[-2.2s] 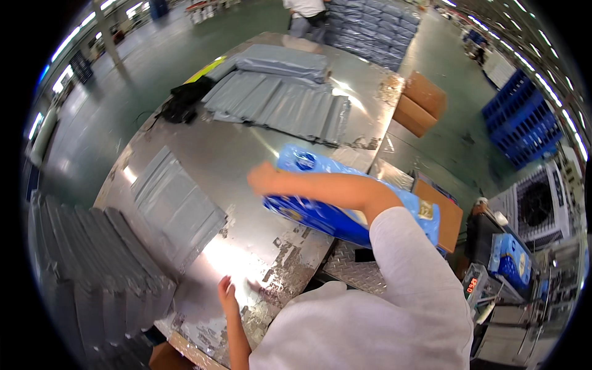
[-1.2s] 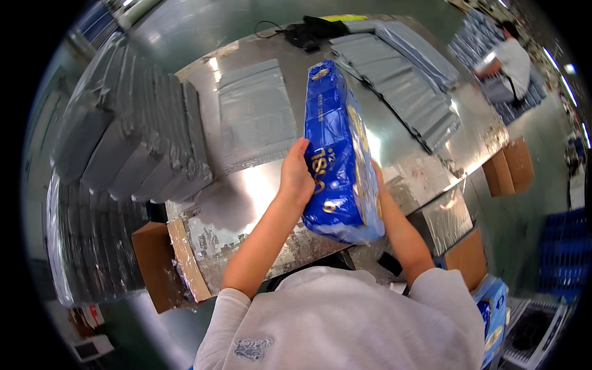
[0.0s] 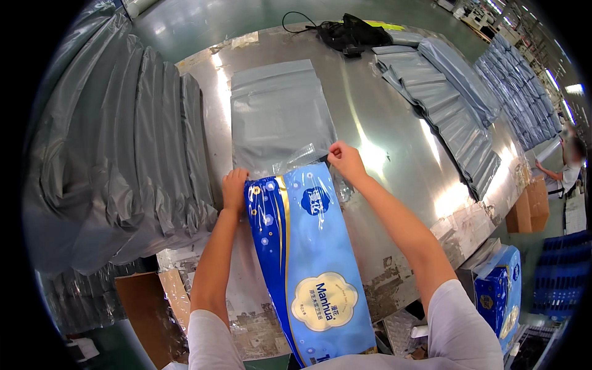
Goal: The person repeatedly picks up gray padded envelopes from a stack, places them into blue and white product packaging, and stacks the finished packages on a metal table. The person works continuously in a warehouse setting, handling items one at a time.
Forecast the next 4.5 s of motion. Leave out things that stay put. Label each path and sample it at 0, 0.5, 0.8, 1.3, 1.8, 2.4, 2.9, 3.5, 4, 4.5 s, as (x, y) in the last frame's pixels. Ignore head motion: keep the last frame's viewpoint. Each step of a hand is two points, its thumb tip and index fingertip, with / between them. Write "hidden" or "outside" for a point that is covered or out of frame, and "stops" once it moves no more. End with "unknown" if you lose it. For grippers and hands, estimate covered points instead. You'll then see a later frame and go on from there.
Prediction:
blue tissue pack: (310, 268) (310, 268) (310, 268) (318, 280) hidden hidden hidden hidden hidden hidden
gray plastic mailer bag: (280, 120) (284, 133) (289, 192) (305, 205) (299, 202) (300, 194) (289, 159) (229, 99) hidden hidden
left hand: (245, 182)/(246, 175) (249, 205)/(246, 205) (266, 287)/(264, 287) (285, 306)/(282, 306) (221, 358)/(219, 353) (266, 297)/(277, 286) (262, 230)/(261, 223) outside/(187, 333) unknown
right hand: (332, 157)/(332, 154) (337, 197)/(337, 195) (355, 270)/(357, 269) (363, 284)/(366, 280) (366, 325)/(357, 321) (371, 270)/(363, 264) (343, 203)/(341, 199) (427, 275)/(399, 218) unknown

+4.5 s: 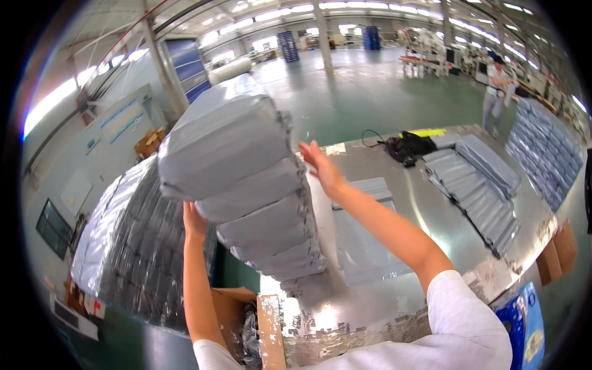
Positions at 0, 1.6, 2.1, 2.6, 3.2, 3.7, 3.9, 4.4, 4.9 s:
blue tissue pack: (523, 328) (523, 328) (528, 324) (487, 262) (507, 257) (464, 259) (422, 287) hidden hidden
left hand: (185, 197)/(199, 188) (246, 239)/(245, 236) (339, 322)/(341, 320) (407, 304)/(406, 299) (442, 269)/(437, 270) (418, 326)/(405, 299) (385, 349)/(369, 327) outside unknown
right hand: (317, 141)/(301, 146) (377, 264)/(381, 244) (470, 305)/(471, 302) (479, 252)/(480, 252) (477, 275)/(464, 277) (443, 300)/(430, 303) (426, 313)/(414, 320) (393, 358)/(380, 354) unknown

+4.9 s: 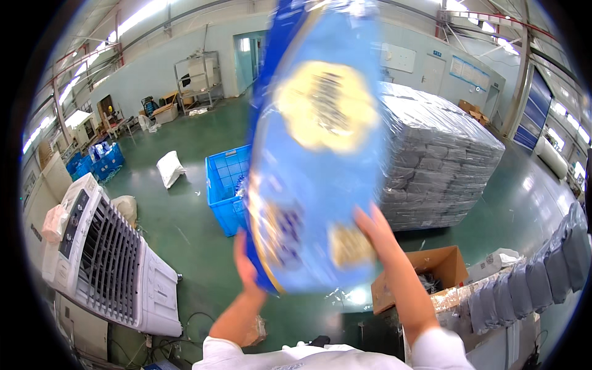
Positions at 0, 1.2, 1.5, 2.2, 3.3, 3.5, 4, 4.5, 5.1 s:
left hand: (254, 258)/(253, 226) (428, 344)/(429, 343) outside outside (464, 343)/(466, 345) (461, 357)/(466, 357) (473, 355)/(477, 353) (476, 351)/(482, 344) (465, 353)/(464, 351)

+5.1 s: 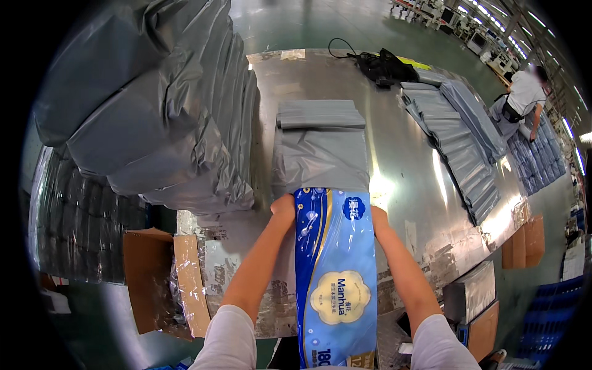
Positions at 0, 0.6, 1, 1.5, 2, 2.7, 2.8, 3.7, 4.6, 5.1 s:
gray plastic mailer bag: (322, 157) (312, 150) (320, 155) (318, 162) (334, 228) (332, 184) (332, 184) (338, 155) hidden hidden
left hand: (293, 203)/(289, 202) (285, 201)/(282, 201) (285, 208)/(282, 206) (278, 207)/(277, 203) (292, 325)/(289, 325) (270, 330)/(272, 334) (224, 328)/(219, 325) (285, 227)/(287, 232) unknown
right hand: (364, 213)/(366, 210) (361, 207)/(359, 207) (365, 208)/(366, 206) (365, 213)/(366, 209) (369, 324)/(372, 322) (370, 319)/(367, 318) (377, 309)/(374, 300) (371, 217)/(366, 225) (514, 201)/(466, 145) unknown

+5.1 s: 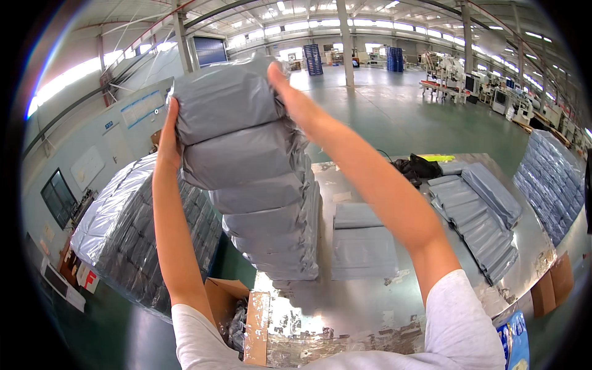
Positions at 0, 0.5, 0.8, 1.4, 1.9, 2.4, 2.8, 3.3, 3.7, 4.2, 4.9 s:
blue tissue pack: (513, 342) (513, 342) (517, 353) (464, 284) (446, 281) (415, 278) (369, 320) (366, 319) (366, 319) (366, 319) (367, 333)
gray plastic mailer bag: (364, 247) (364, 247) (364, 247) (364, 247) (364, 247) (364, 247) (364, 247) (367, 235) (368, 234) (367, 242) (372, 273)
left hand: (171, 96)/(188, 102) (209, 240)/(206, 233) (286, 312)/(285, 308) (390, 308)/(390, 302) (414, 303)/(412, 301) (386, 332)/(375, 304) (322, 294)/(322, 293) (344, 261)/(344, 257) (341, 258)/(340, 255) (338, 276)/(336, 277) (337, 339)/(335, 339)
right hand: (280, 69)/(271, 82) (407, 289)/(419, 267) (489, 330)/(493, 330) (472, 234)/(470, 232) (459, 294)/(446, 297) (427, 310)/(417, 312) (398, 352)/(395, 351) (391, 257)/(392, 256) (394, 256)/(395, 253) (397, 280)/(398, 280) (396, 343)/(400, 342)

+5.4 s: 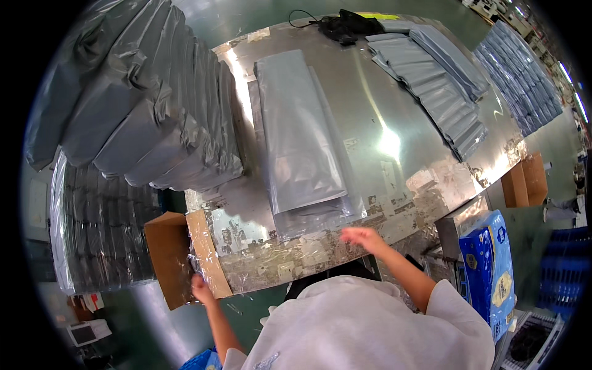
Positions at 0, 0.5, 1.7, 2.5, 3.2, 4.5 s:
blue tissue pack: (489, 270) (489, 270) (489, 270) (489, 270) (489, 270) (416, 117)
gray plastic mailer bag: (302, 141) (302, 137) (278, 73) hidden hidden hidden
left hand: (206, 281)/(204, 279) (274, 215)/(285, 205) (259, 205)/(223, 158) unknown
right hand: (353, 238)/(346, 229) (354, 195)/(344, 193) (360, 169)/(348, 145) unknown

